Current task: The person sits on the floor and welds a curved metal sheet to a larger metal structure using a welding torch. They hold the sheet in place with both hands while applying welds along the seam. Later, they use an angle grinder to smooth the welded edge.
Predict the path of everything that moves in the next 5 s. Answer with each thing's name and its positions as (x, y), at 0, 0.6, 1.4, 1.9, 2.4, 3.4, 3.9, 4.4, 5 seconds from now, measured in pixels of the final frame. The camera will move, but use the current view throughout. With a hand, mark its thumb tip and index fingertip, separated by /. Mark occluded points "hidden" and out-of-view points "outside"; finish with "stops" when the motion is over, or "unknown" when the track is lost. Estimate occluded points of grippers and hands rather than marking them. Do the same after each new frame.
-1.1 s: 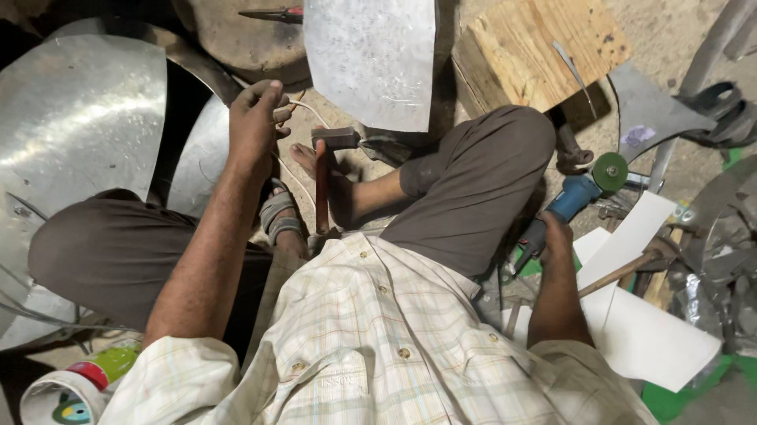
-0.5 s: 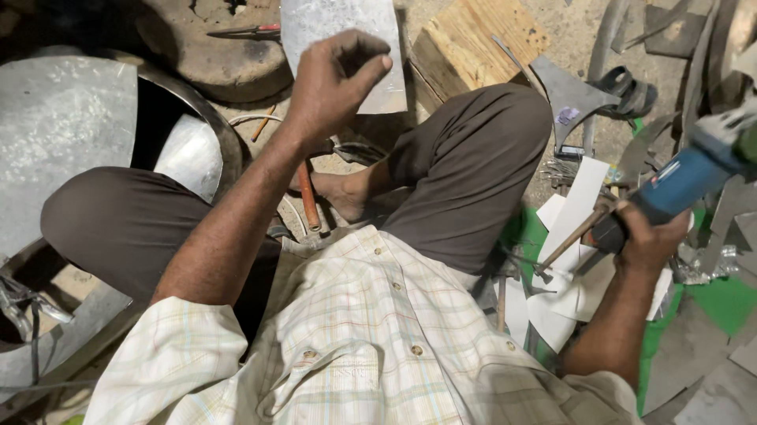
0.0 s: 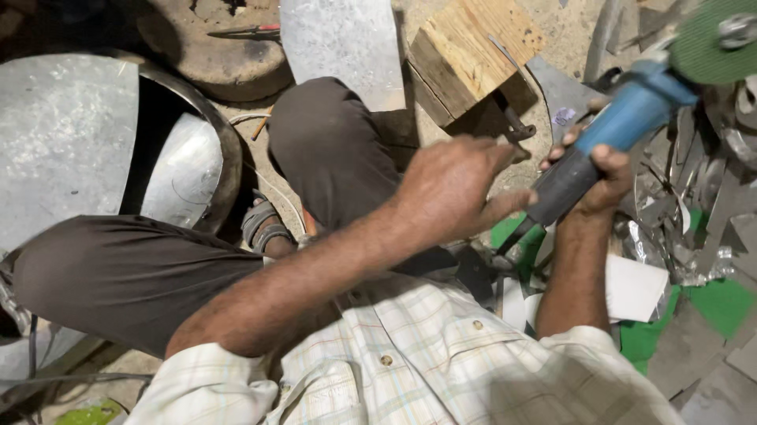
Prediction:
blue angle grinder with green disc: (633, 116) (516, 98) (494, 120) (473, 123) (456, 113) (454, 104) stops
speckled silver metal sheet: (343, 38) (343, 38) (343, 38) (352, 40) (365, 40) (367, 51) stops
left hand: (524, 196)/(501, 154) (486, 187)/(462, 164) outside (321, 21)/(291, 14) (336, 21)/outside (336, 26)/(297, 1) (334, 24)/(298, 4) (331, 18)/(304, 7) (328, 25)/(308, 27)
right hand: (595, 148)/(591, 111) (547, 97)/(501, 94) (484, 127)/(485, 128) (466, 125)/(468, 121) (451, 115)/(455, 115) (445, 106)/(455, 106) stops

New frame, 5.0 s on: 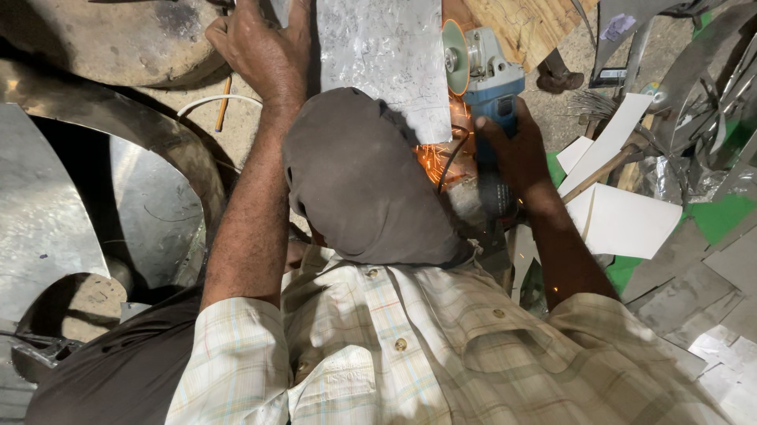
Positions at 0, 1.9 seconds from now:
right hand: (480, 122)/(488, 108) (478, 108)/(486, 93)

